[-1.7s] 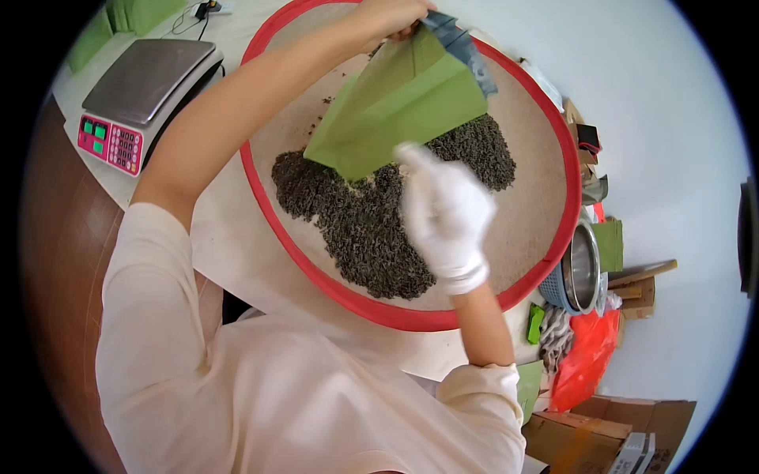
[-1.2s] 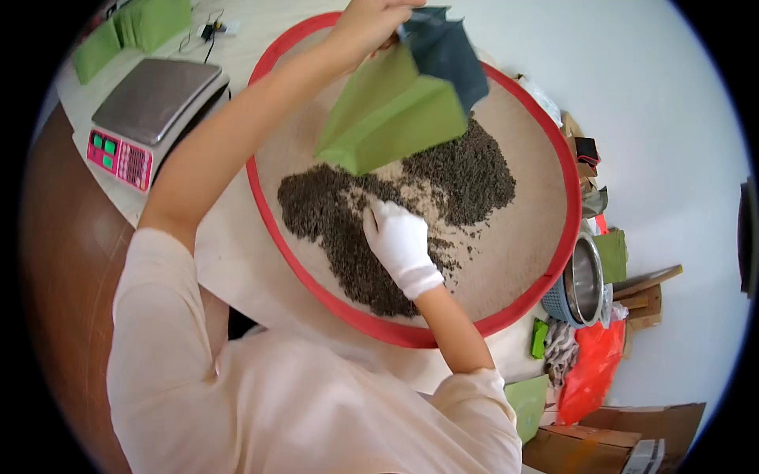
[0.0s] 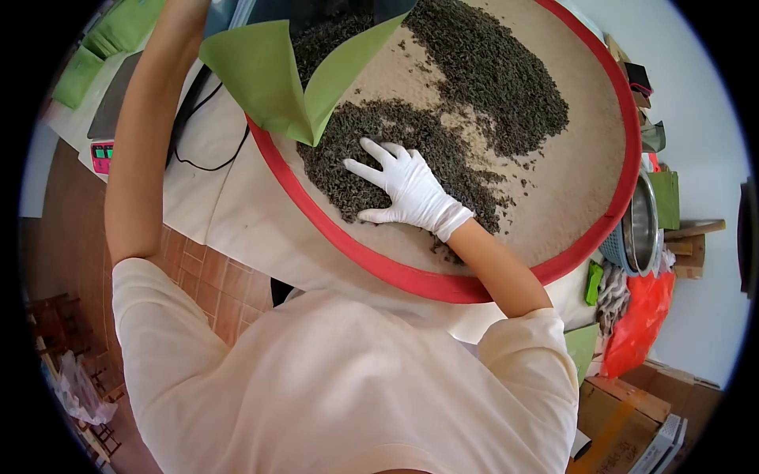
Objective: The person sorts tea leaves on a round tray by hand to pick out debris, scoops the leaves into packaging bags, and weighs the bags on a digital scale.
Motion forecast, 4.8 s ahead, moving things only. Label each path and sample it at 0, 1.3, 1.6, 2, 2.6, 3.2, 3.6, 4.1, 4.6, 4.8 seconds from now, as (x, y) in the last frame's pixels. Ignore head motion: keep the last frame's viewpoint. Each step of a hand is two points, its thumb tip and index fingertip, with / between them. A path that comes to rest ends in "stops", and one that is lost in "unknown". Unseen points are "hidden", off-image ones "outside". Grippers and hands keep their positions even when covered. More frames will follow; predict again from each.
green stand-up tea pouch: (302, 65) (355, 3) outside (142, 51) (129, 53) (129, 53) (129, 53) (129, 53) (129, 53) (132, 46)
heap of dark tea leaves: (391, 160) (404, 172) (404, 172) (404, 172) (404, 172) (404, 172) (404, 172) (404, 172) (392, 168) (384, 163)
right hand: (367, 217)/(350, 162) outside (493, 75)/(482, 121) (450, 133)/(448, 159) (426, 135)/(420, 153) (423, 149)/(415, 160) (425, 149)/(417, 161) (441, 151)/(430, 153) (491, 212)/(520, 195) (440, 211)/(485, 181)

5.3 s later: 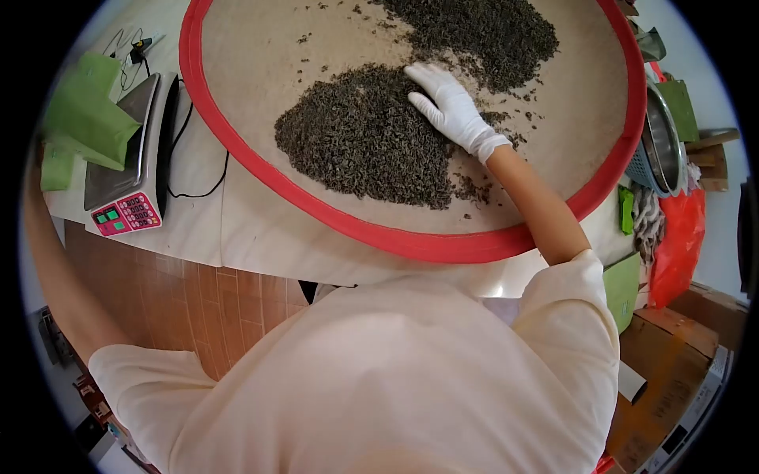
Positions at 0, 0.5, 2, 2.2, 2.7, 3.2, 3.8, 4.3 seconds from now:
green stand-up tea pouch: (88, 116) (106, 73) (300, 47) (306, 46) outside (91, 103) (94, 128) (94, 128)
heap of dark tea leaves: (365, 136) (370, 129) (378, 192) (378, 192) (378, 192) (378, 192) (359, 151) (331, 157)
right hand: (410, 97)/(411, 69) (340, 202)/(320, 144) outside unknown

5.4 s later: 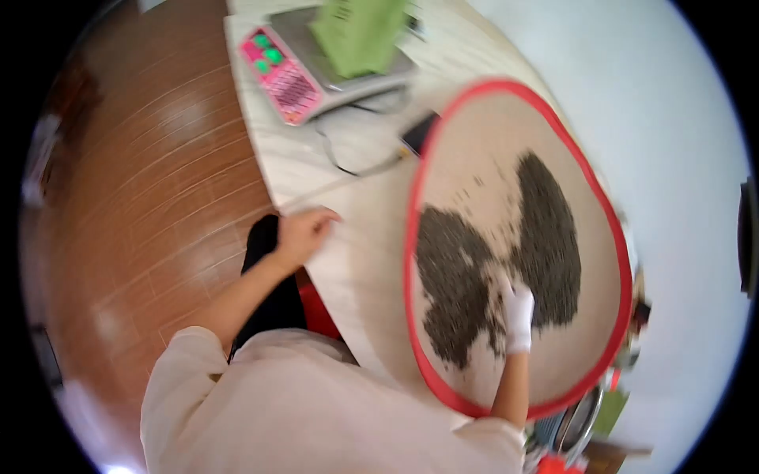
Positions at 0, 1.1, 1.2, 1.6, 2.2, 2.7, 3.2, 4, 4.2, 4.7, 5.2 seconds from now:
green stand-up tea pouch: (359, 31) (359, 31) (359, 31) (359, 31) (359, 31) (359, 31) (359, 31) (359, 31) (359, 31) (359, 31) (384, 13)
heap of dark tea leaves: (453, 282) (468, 273) stops
left hand: (326, 223)/(334, 219) (178, 155)/(185, 156) (159, 161)/(166, 159) (148, 179)/(156, 180) (140, 176)/(148, 179) (166, 128)/(172, 133) (200, 64)/(206, 68) (335, 6)/(337, 8) (359, 16)/(361, 16) (359, 21)/(359, 21) outside
right hand: (502, 275)/(496, 284) outside outside outside outside/(409, 12) (283, 78)/(285, 91) (289, 14)/(294, 14) (313, 22)/(315, 23) (312, 25)/(312, 24) outside outside

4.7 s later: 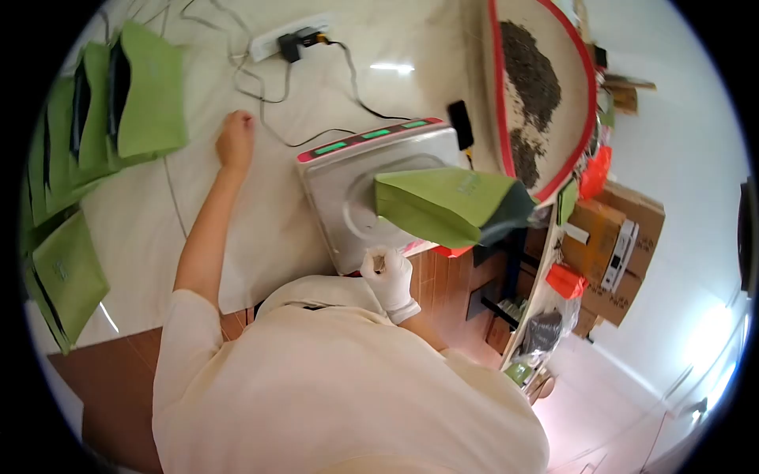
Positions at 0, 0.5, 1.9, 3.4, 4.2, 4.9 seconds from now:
green stand-up tea pouch: (453, 206) (484, 200) (271, 330) (85, 262) (88, 269) (88, 269)
left hand: (248, 120)/(246, 119) (498, 225)/(503, 222) (172, 306)/(154, 286) (118, 272)/(112, 269) (244, 282)/(231, 269) (426, 241)/(430, 234)
right hand: (368, 255)/(373, 252) (517, 223)/(524, 220) (346, 342)/(331, 354) (369, 233)/(375, 229) (443, 256)/(437, 256) (550, 201)/(547, 198)

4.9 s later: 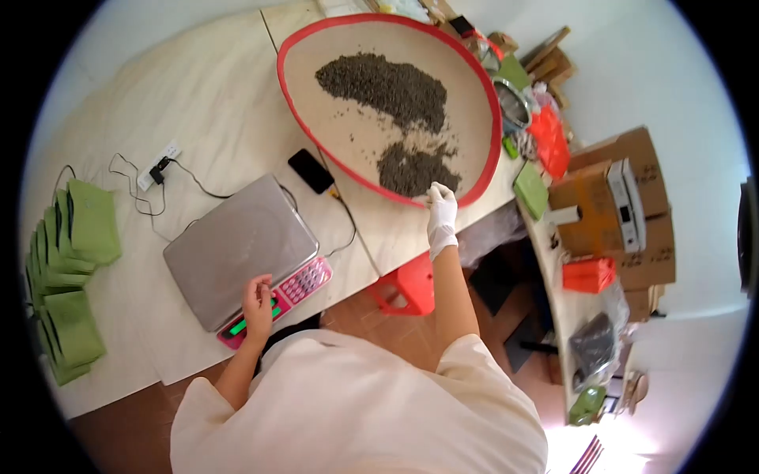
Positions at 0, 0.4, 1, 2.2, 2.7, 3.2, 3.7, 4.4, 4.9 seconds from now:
green stand-up tea pouch: (530, 190) (530, 190) (530, 190) hidden hidden (541, 123) (461, 285) (445, 360) (471, 248)
left hand: (264, 286)/(268, 278) (304, 209)/(300, 199) (348, 201)/(349, 191) (425, 212)/(418, 214) (422, 197)/(414, 200) (414, 202)/(412, 203) (352, 299)/(370, 275) (412, 294)/(404, 297) (493, 270)/(482, 269)
right hand: (432, 183)/(432, 184) (390, 178)/(360, 181) (357, 156)/(312, 152) (502, 163)/(507, 165) (507, 149)/(509, 149) (553, 130)/(550, 123) (495, 212)/(489, 217) (465, 291)/(452, 303) unknown

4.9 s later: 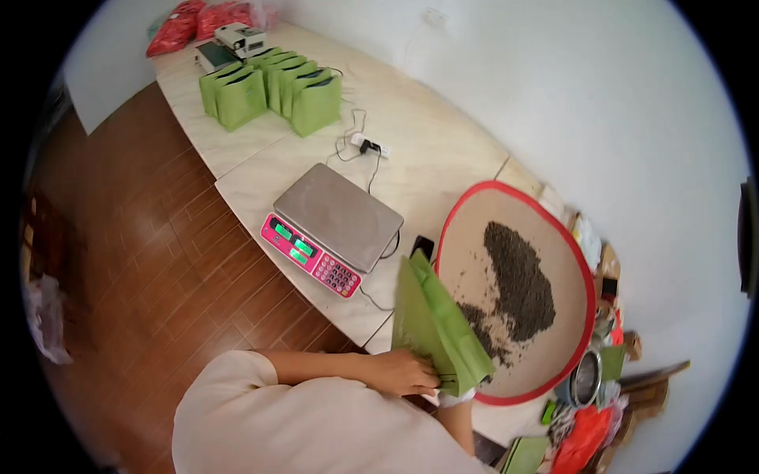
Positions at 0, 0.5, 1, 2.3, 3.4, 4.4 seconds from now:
green stand-up tea pouch: (436, 326) (470, 368) (502, 406) hidden (401, 317) (458, 309)
left hand: (429, 391)/(423, 382) (450, 320)/(459, 292) (463, 354)/(463, 350) (520, 356)/(544, 343) (392, 312)/(381, 297) (443, 298)/(437, 287)

